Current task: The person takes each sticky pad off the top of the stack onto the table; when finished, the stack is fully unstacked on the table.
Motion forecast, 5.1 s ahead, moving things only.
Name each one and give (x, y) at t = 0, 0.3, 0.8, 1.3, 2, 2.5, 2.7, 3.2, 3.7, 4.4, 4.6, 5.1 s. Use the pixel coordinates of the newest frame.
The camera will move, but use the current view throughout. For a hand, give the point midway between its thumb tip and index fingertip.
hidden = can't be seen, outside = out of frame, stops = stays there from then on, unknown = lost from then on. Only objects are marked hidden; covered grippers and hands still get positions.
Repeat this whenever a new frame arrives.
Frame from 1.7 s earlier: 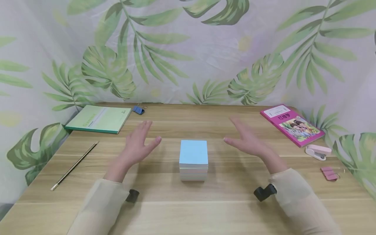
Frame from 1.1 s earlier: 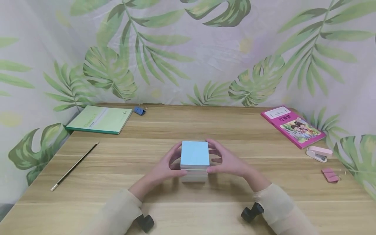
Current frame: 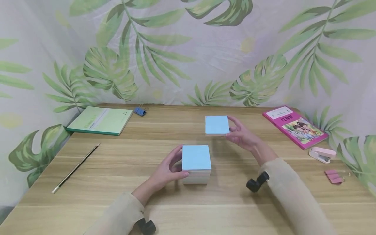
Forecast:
blue sticky pad: (217, 125) (205, 117) (193, 119) (185, 124) stops
blue sticky pad: (196, 157) (196, 157) (196, 157) (196, 157) (196, 157) (196, 157) (196, 157) (198, 158) (220, 144) (213, 124) (209, 125) (206, 124)
right hand: (220, 125) (208, 118) (195, 119) (186, 125) (191, 125) (199, 146) (199, 155) (200, 157) (222, 143) (214, 123) (211, 124) (207, 123)

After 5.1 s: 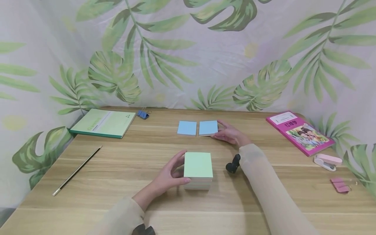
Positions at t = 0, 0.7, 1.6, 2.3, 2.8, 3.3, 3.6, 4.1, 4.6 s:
green sticky pad: (198, 164) (198, 164) (199, 165) (225, 152) (237, 129) (232, 128) stops
right hand: (210, 127) (220, 124) (201, 163) (227, 149) (237, 129) (233, 127) (235, 126) (237, 120) (210, 154)

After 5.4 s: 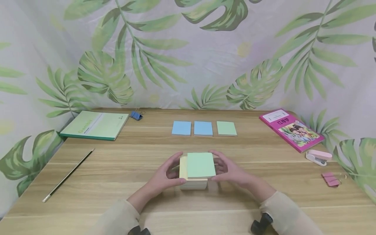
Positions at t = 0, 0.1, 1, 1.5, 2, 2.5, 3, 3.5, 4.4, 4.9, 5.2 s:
green sticky pad: (201, 165) (205, 164) (257, 132) (251, 129) stops
yellow sticky pad: (183, 168) (183, 168) (183, 168) (183, 168) (183, 168) (183, 168) (183, 168) (193, 168) (196, 138) (185, 145) (185, 146)
right hand: (204, 163) (207, 162) (259, 132) (248, 137) (253, 128) (237, 131) (199, 159) (196, 167) (200, 136) (187, 143) (189, 144)

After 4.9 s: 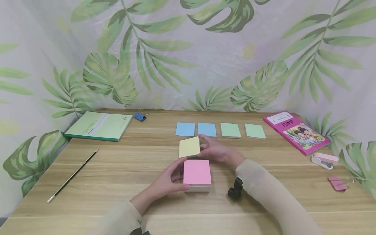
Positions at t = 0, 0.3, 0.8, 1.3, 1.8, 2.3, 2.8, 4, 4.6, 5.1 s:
pink sticky pad: (197, 172) (197, 172) (197, 172) (197, 172) (201, 172) (219, 151) (213, 146) stops
yellow sticky pad: hidden hidden hidden hidden (194, 174) (194, 174) (194, 174) (194, 174) (202, 173) (223, 162)
right hand: (191, 144) (192, 145) (204, 147) (201, 168) (203, 170) (220, 149) (214, 143) (200, 169) (201, 172) (224, 160)

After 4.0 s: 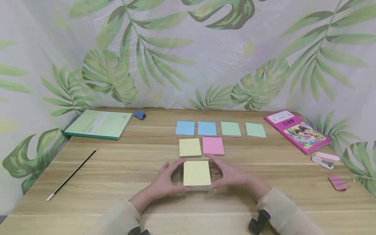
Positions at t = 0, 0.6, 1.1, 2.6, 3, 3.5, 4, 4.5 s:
yellow sticky pad: (197, 173) (201, 172) (223, 161) (237, 147) stops
pink sticky pad: hidden (194, 175) (194, 175) (194, 175) (194, 175) (197, 175) (199, 175) (222, 168)
right hand: (200, 168) (201, 171) (224, 159) (244, 143) (215, 157) (199, 171) (199, 174) (222, 164)

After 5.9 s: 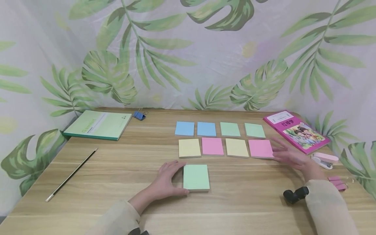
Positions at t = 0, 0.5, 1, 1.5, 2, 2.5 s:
green sticky pad: (196, 177) (196, 177) (196, 177) (196, 177) (203, 175) (236, 166)
right hand: (265, 145) (247, 144) (208, 164) (199, 175) (203, 172) (236, 163)

